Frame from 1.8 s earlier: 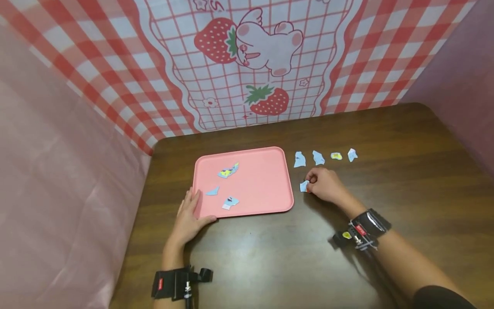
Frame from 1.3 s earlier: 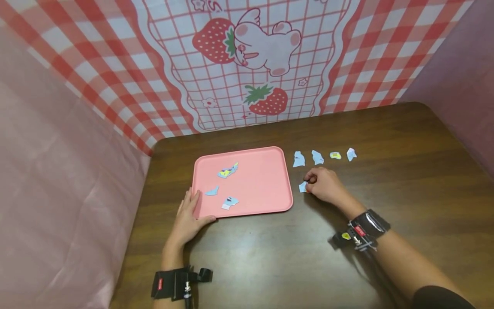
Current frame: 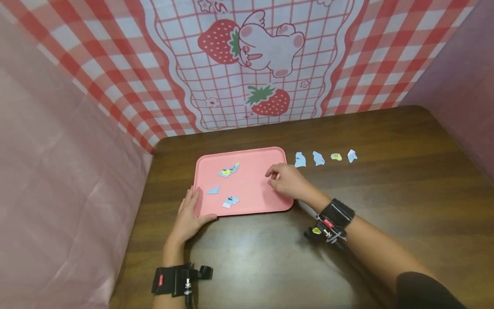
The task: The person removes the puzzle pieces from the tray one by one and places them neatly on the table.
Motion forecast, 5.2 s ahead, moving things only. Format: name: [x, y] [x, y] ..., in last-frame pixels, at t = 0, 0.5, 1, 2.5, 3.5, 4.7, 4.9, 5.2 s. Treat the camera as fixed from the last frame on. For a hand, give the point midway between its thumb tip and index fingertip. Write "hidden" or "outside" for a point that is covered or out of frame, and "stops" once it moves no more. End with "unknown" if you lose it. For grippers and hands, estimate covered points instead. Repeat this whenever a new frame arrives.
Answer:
blue puzzle piece with white corner: [231, 202] [231, 202] [230, 202] [254, 192] [323, 179] [322, 183] stops
right hand: [272, 179] [249, 195] [238, 199] [261, 191] [329, 179] [329, 184] stops

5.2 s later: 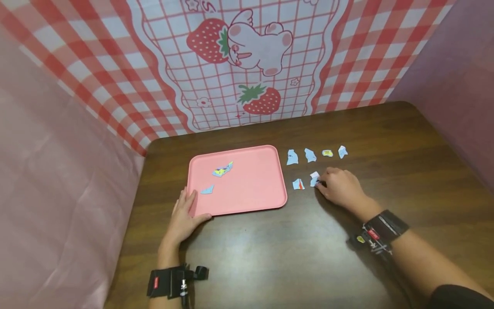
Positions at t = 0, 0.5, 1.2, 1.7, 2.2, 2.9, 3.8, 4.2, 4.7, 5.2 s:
large blue and yellow puzzle piece: [222, 170] [222, 170] [222, 170] [219, 171] [221, 172] [240, 175] [321, 165] [330, 170] [332, 174] [333, 174]
right hand: [322, 182] [313, 175] [243, 170] [226, 169] [228, 170] [245, 172] [326, 164] [335, 167] [339, 170] [341, 172]

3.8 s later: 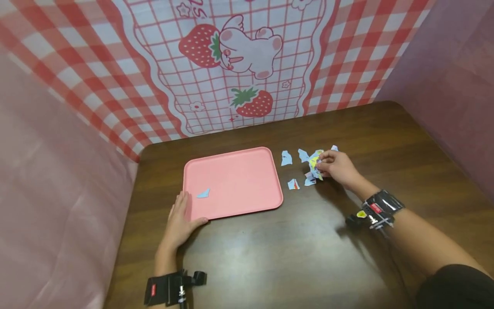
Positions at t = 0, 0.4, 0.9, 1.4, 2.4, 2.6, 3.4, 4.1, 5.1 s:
large blue and yellow puzzle piece: [315, 165] [323, 169] [326, 173] stops
small blue triangular puzzle piece: [204, 194] [204, 194] [204, 194] [204, 194] [204, 194] [204, 194] [204, 194] [203, 194] [239, 177]
right hand: [320, 163] [328, 166] [333, 169] [334, 170] [309, 165] [285, 170] [234, 191] [211, 194] [247, 179]

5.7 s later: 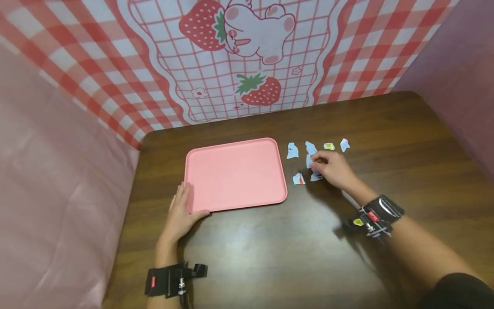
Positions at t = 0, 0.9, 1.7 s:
small blue triangular puzzle piece: [310, 161] [350, 163] [351, 163]
right hand: [315, 164] [356, 164] [358, 164]

